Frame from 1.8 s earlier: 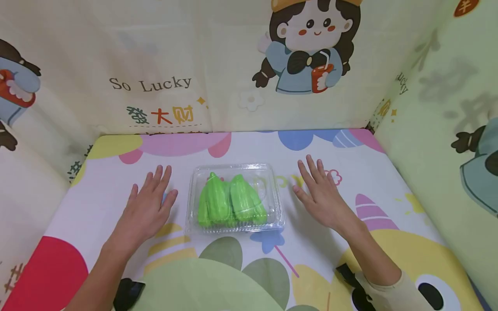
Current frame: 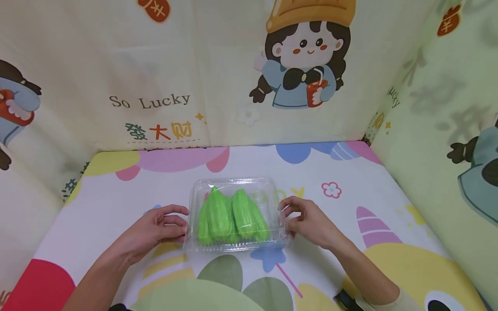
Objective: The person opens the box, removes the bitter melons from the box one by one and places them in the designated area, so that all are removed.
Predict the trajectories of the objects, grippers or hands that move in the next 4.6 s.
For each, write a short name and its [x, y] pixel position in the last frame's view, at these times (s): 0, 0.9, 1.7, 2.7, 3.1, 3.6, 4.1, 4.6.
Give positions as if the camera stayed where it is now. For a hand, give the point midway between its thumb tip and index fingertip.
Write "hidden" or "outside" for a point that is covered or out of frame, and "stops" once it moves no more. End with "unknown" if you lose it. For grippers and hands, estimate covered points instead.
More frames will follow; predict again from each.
right hand: [285, 220] [282, 221] [284, 221] [279, 223] [277, 224] [279, 223] [277, 221] [263, 207]

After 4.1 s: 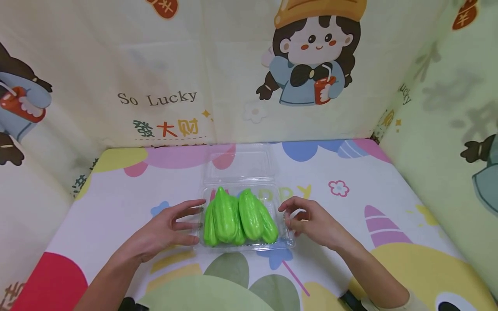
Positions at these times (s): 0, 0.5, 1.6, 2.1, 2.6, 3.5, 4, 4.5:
green bitter melon: [250, 214] [250, 214] [249, 216] [249, 216] [260, 202] [288, 180] [297, 174] [300, 175]
right hand: [284, 219] [270, 205] [240, 220] [242, 221] [255, 207] [285, 179] [294, 172] [296, 173]

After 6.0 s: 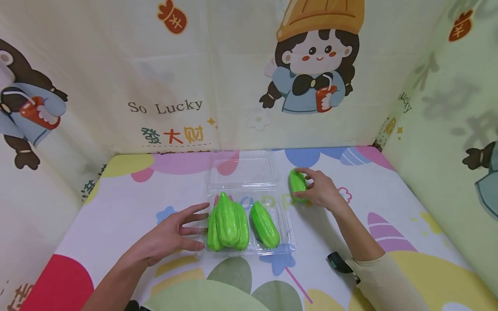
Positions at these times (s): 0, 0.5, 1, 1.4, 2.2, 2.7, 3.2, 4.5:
right hand: [295, 184] [296, 182] [295, 180] [288, 182] [273, 194] [263, 207] [259, 221] [257, 231]

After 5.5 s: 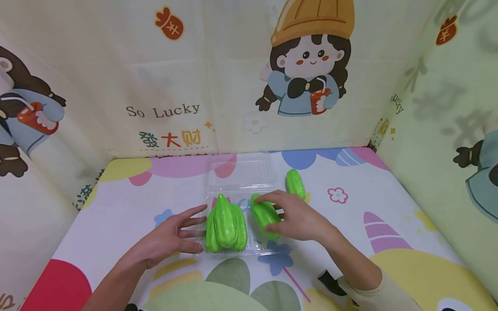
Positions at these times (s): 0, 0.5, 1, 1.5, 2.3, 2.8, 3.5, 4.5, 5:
green bitter melon: [266, 217] [271, 210] [279, 200] [285, 194] [294, 187] [300, 185] [308, 181] [312, 183] [311, 185]
right hand: [259, 218] [265, 210] [274, 200] [281, 193] [290, 186] [295, 182] [304, 178] [309, 179] [308, 181]

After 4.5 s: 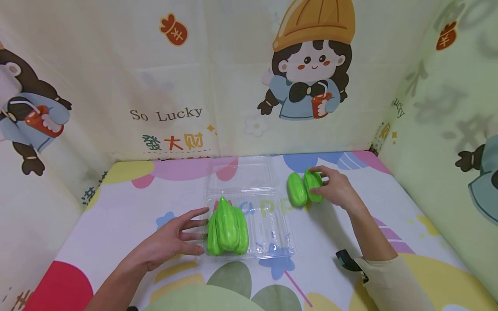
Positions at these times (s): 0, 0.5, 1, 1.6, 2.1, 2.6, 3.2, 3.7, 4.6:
right hand: [310, 182] [309, 184] [308, 184] [309, 181] [308, 175] [297, 177] [277, 188] [260, 197] [226, 216]

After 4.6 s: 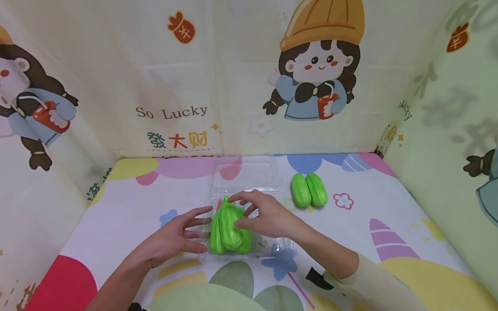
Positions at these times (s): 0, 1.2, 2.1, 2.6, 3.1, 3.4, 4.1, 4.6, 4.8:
green bitter melon with pointed stem: [230, 224] [231, 225] [234, 221] [241, 217] [252, 210] [256, 210] [274, 201] [289, 193] [294, 189]
right hand: [230, 216] [223, 226] [228, 222] [237, 216] [250, 208] [254, 207] [275, 199] [291, 189] [296, 186]

